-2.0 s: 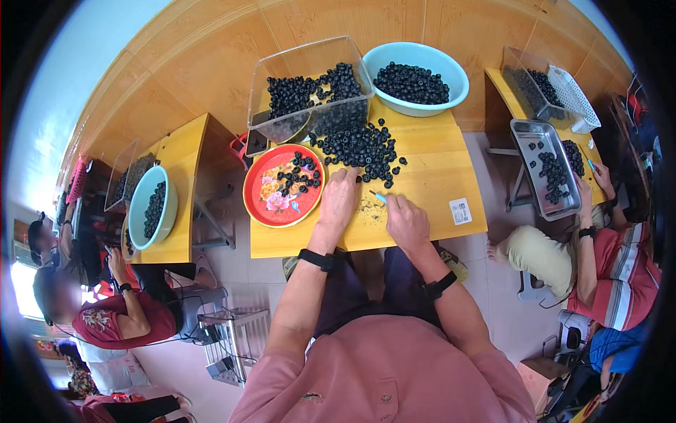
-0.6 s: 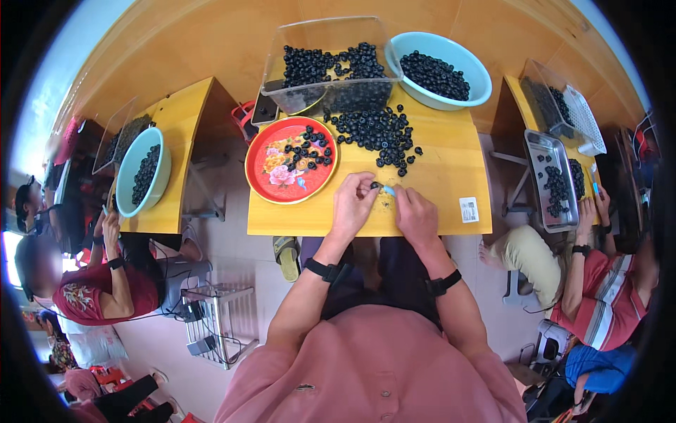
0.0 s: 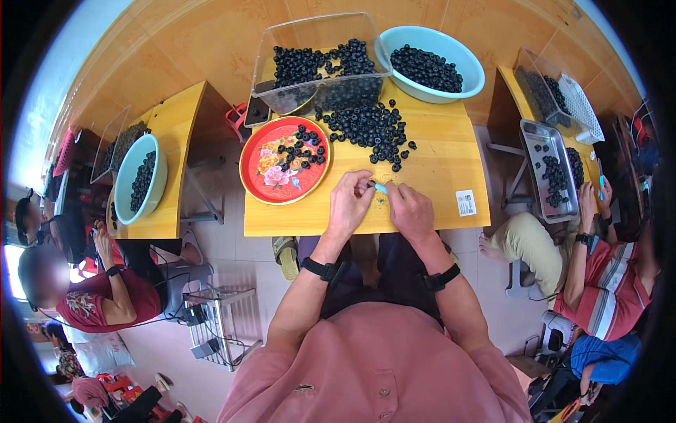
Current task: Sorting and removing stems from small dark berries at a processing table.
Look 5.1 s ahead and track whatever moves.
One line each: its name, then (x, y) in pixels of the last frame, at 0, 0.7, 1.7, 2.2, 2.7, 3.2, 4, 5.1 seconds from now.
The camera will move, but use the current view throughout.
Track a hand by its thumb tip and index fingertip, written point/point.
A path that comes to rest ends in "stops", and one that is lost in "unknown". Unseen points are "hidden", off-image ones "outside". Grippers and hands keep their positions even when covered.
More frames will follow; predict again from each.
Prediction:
small dark berry: hidden hidden hidden (364, 177) (369, 179) (371, 182) (340, 169) hidden
left hand: (372, 189)/(369, 174) (369, 184)/(364, 175) (371, 168)/(373, 159) (367, 182)/(364, 174) (371, 184)/(367, 170) (372, 187)/(367, 172) (343, 172)/(340, 165) (334, 140)/(340, 128)

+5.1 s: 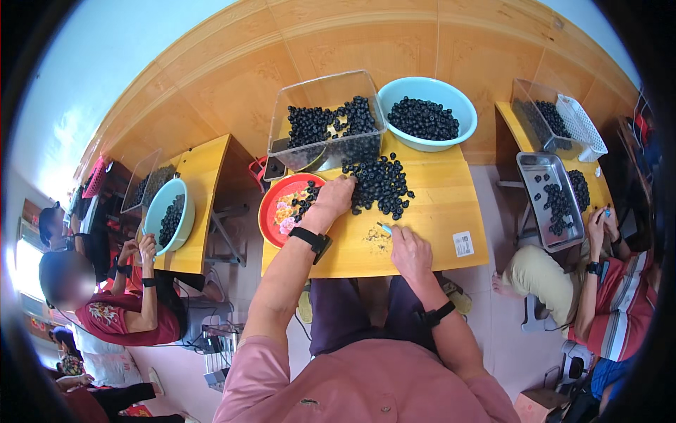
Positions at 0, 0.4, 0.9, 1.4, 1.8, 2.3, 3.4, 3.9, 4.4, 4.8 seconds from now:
small blue-handled knife: (387, 228) (386, 228) (386, 228) (384, 232) (387, 231) (395, 224) (395, 222) (402, 228) (402, 226) (396, 225)
small dark berry: hidden hidden hidden (357, 224) (359, 228) (365, 223) (369, 234) (370, 232) stops
left hand: (344, 192)/(350, 181) (341, 197)/(346, 187) (349, 208)/(354, 199) (359, 228)/(355, 222) (363, 230)/(361, 224) (367, 228)/(364, 217) (370, 237)/(372, 232) (375, 244)/(377, 239) (380, 245)/(383, 238) (376, 229)/(374, 222)

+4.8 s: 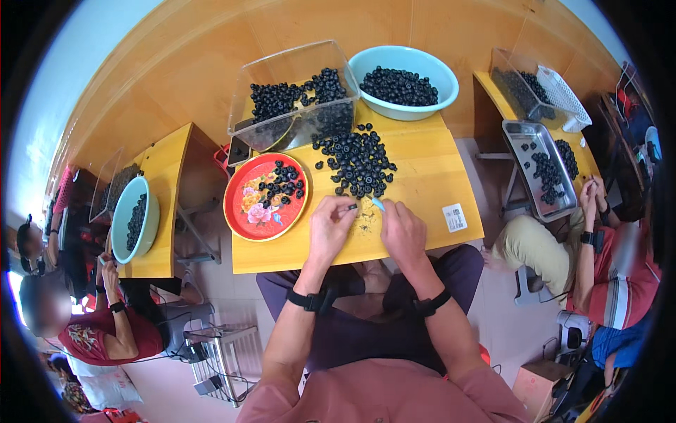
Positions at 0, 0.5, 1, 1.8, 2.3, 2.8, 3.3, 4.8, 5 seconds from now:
small blue-handled knife: (377, 203) (371, 207) (362, 217) (366, 211) (367, 208) (367, 204) (368, 206) (363, 209) (363, 209)
left hand: (356, 210)/(353, 201) (353, 216)/(349, 203) (352, 219)/(346, 201) (351, 218)/(340, 203) (344, 216)/(342, 208) (342, 204)/(340, 193) (347, 211)/(342, 204) (350, 214)/(344, 203) (347, 212)/(341, 198)
right hand: (387, 212)/(386, 206) (377, 213)/(380, 210) (375, 223)/(372, 214) (380, 221)/(377, 209) (381, 219)/(378, 209) (380, 215)/(378, 208) (379, 214)/(378, 207) (375, 220)/(373, 213) (376, 218)/(374, 212)

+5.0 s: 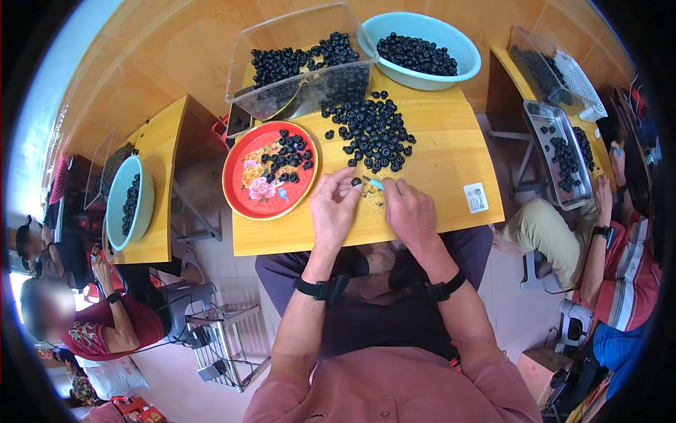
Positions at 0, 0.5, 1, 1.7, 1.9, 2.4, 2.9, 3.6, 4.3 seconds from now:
small dark berry: (356, 181) (357, 184) (358, 184) (357, 182) (316, 174) hidden hidden hidden hidden
small dark berry: (352, 163) (352, 163) (352, 163) (352, 163) (352, 163) (350, 162) (359, 181) (362, 184) (351, 180)
left hand: (359, 187)/(352, 171) (360, 188)/(357, 178) (361, 189)/(354, 178) (360, 187)/(354, 179) (320, 180)/(314, 169) (354, 167)/(345, 158) (363, 185)/(356, 178) (364, 190)/(358, 176) (356, 188)/(351, 175)

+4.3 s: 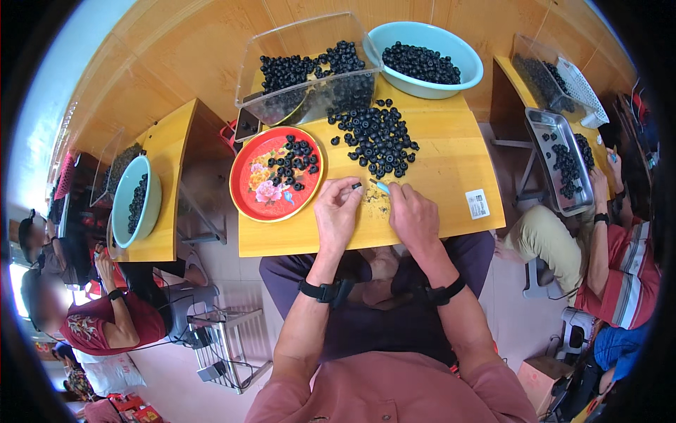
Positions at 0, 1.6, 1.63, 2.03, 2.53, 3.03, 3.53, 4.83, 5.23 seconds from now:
left hand: (360, 193)/(356, 181) (364, 199)/(357, 184) (364, 199)/(357, 184) (364, 198)/(357, 186) (318, 172)/(313, 157) (362, 168)/(364, 160) (361, 193)/(359, 183) (365, 195)/(358, 183) (367, 196)/(360, 180)

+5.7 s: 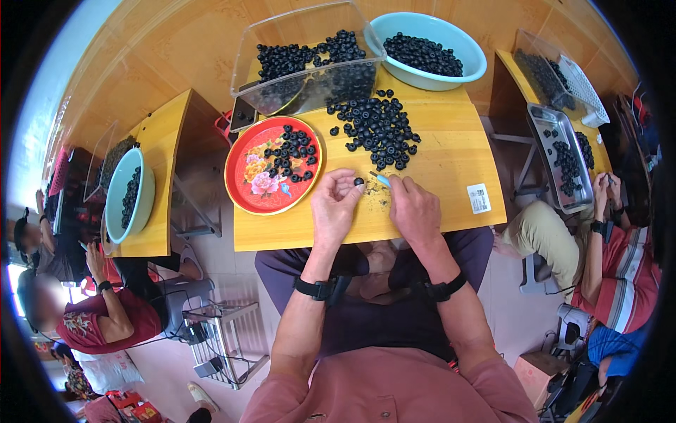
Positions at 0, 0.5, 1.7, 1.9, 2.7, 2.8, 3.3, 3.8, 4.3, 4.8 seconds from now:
small dark berry: hidden hidden hidden hidden hidden hidden hidden (349, 171) (355, 186) (362, 186)
left hand: (362, 186)/(353, 172) (363, 188)/(360, 179) (362, 187)/(357, 174) (362, 189)/(358, 175) (358, 186)/(353, 178) (350, 187)/(346, 179) (346, 155)/(351, 133) (355, 177)/(350, 164) (358, 190)/(355, 180) (364, 191)/(354, 179)

